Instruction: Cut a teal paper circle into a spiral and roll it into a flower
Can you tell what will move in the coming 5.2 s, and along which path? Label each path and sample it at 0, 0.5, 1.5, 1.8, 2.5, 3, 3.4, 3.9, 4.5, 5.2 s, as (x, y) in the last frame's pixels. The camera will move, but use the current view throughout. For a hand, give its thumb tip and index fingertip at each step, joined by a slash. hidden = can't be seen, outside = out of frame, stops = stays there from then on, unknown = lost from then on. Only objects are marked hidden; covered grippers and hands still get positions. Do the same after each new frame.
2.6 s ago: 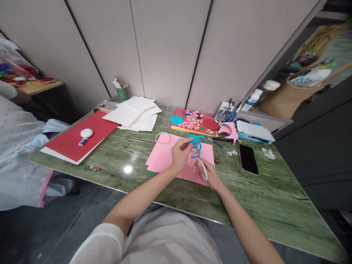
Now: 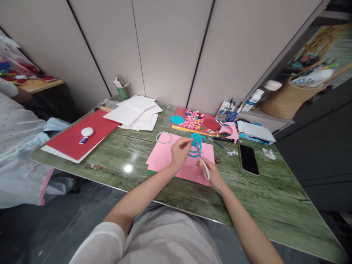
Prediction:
white-handled scissors: (202, 161) (202, 161) (202, 162) (201, 162) (202, 162) (202, 162) (202, 162) (203, 162) (206, 162) (211, 167)
left hand: (191, 143)/(193, 140) (192, 144)/(193, 138) (191, 143)/(193, 140) (193, 143)/(193, 138) (193, 144)/(194, 139) (191, 142)/(191, 137) (193, 143)/(193, 137) (194, 145)/(195, 138) (193, 144)/(196, 138) (192, 150)/(198, 147)
right hand: (199, 163)/(197, 166) (199, 164)/(197, 167) (199, 164)/(197, 167) (199, 164)/(197, 167) (199, 163)/(197, 167) (199, 164)/(196, 167) (199, 163)/(197, 167) (200, 163)/(198, 166) (204, 164)/(202, 169) (210, 171)/(213, 178)

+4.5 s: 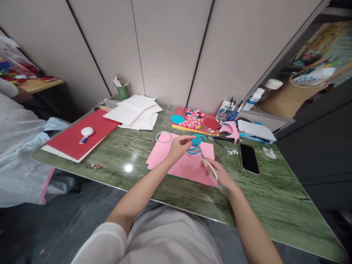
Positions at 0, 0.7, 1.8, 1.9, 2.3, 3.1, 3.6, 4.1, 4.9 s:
white-handled scissors: (206, 161) (210, 166) (215, 168) (220, 159) (216, 159) (226, 165) stops
left hand: (193, 143)/(196, 138) (192, 149)/(198, 147) (193, 149)/(197, 146) (192, 149)/(195, 143) (190, 145)/(191, 141) (193, 147)/(194, 142) (195, 148)/(196, 146) (190, 148)/(192, 142) (192, 145)/(192, 145)
right hand: (204, 163)/(202, 169) (210, 170)/(213, 177) (214, 168)/(213, 175) (217, 160)/(214, 166) (215, 158)/(217, 164) (211, 154)/(210, 151) (199, 148)/(199, 147) (203, 148)/(202, 145) (199, 149)/(196, 150)

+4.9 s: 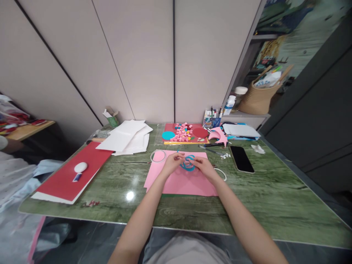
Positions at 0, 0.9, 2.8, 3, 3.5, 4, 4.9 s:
teal paper spiral circle: (189, 163) (187, 160) (184, 162) (192, 173) (186, 162) (190, 168) (193, 173)
right hand: (191, 161)/(189, 163) (192, 159)/(191, 155) (190, 165)/(188, 160) (199, 155)/(194, 154) (192, 162)/(191, 158) (194, 160)/(191, 159) (197, 166)/(193, 161)

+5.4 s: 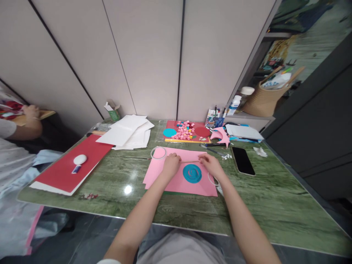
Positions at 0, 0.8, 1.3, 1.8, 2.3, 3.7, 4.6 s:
thin white tape roll: (158, 153) (158, 153) (158, 153) (158, 153) (158, 152) (184, 153) (184, 153)
left hand: (180, 161)/(182, 160) (187, 169)/(185, 166) (187, 172)/(183, 171) (184, 167)/(181, 167) (162, 155)/(164, 153) (189, 161)/(193, 155) (189, 160)/(191, 153)
right hand: (201, 160)/(198, 158) (196, 170)/(195, 168) (194, 170)/(195, 170) (193, 170)/(196, 168) (192, 167)/(196, 169) (193, 160)/(193, 158) (194, 161)/(192, 157)

